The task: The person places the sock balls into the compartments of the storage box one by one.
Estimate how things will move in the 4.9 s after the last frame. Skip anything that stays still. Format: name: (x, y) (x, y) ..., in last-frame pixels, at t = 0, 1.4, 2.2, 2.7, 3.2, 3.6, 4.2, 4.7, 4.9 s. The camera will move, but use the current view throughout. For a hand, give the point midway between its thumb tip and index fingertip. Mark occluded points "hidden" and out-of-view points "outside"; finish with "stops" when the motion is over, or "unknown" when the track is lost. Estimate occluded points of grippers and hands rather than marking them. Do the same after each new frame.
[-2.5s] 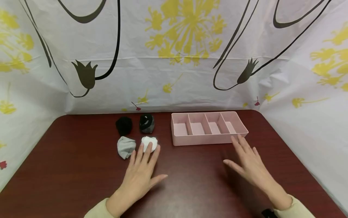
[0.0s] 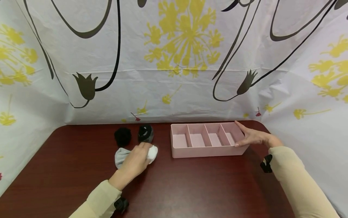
white sock ball: (152, 154) (184, 136) (186, 141) (181, 140) stops
left hand: (154, 153) (187, 135) (185, 141) (188, 137) (178, 140) (160, 146) (137, 155) (134, 158) (133, 159)

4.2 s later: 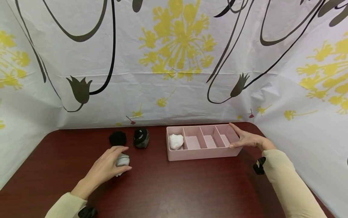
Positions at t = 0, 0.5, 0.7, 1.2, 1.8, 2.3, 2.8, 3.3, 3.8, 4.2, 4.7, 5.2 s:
light gray sock ball: (122, 162) (121, 163) (121, 163) (121, 163) (137, 152) (159, 142) (180, 134) (193, 133) (196, 135) (197, 137) (198, 139) (198, 141)
left hand: (133, 158) (129, 161) (128, 162) (126, 164) (143, 152) (166, 142) (186, 134) (199, 133) (201, 135) (202, 138) (201, 141) (200, 142)

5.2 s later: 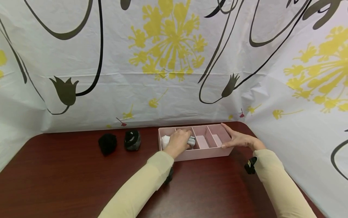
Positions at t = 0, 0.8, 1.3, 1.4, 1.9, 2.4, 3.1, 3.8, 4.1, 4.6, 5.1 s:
black and gray sock ball: (132, 140) (132, 140) (132, 140) (132, 140) (132, 140) (132, 140) (132, 140) (136, 140) (137, 140) (144, 135) (166, 127)
left hand: (193, 142) (191, 144) (193, 144) (195, 142) (187, 133) (154, 132) (142, 139) (139, 138) (139, 139) (148, 133) (168, 125)

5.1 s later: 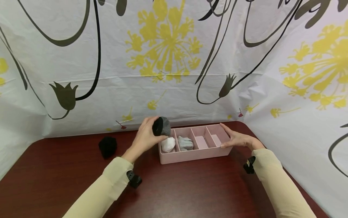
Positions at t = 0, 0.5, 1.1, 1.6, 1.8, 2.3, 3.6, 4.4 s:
black and gray sock ball: (162, 127) (184, 128) (199, 131) (203, 133) (204, 134) (206, 137) (205, 141) (201, 140)
left hand: (166, 126) (189, 127) (203, 128) (207, 131) (208, 132) (208, 135) (208, 141) (208, 135)

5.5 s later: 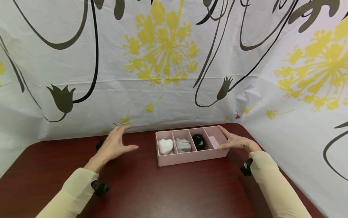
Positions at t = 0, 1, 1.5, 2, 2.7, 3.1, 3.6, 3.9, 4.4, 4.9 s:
black sock ball: (100, 146) (106, 148) (105, 148) (110, 145) (140, 137) (161, 131) (182, 126) (191, 126) (202, 127) (210, 128)
left hand: (138, 136) (113, 147) (112, 147) (117, 144) (147, 136) (167, 131) (188, 126) (196, 125) (208, 126) (215, 127)

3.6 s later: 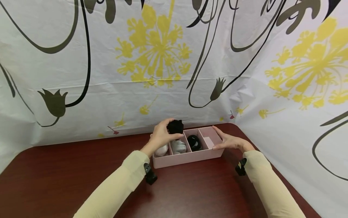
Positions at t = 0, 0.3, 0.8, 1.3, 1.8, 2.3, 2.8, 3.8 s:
black sock ball: (175, 127) (184, 127) (195, 127) (203, 129) (205, 130) (211, 131) (213, 137) (214, 141)
left hand: (182, 127) (190, 126) (202, 127) (209, 128) (212, 129) (217, 131) (217, 137) (215, 144)

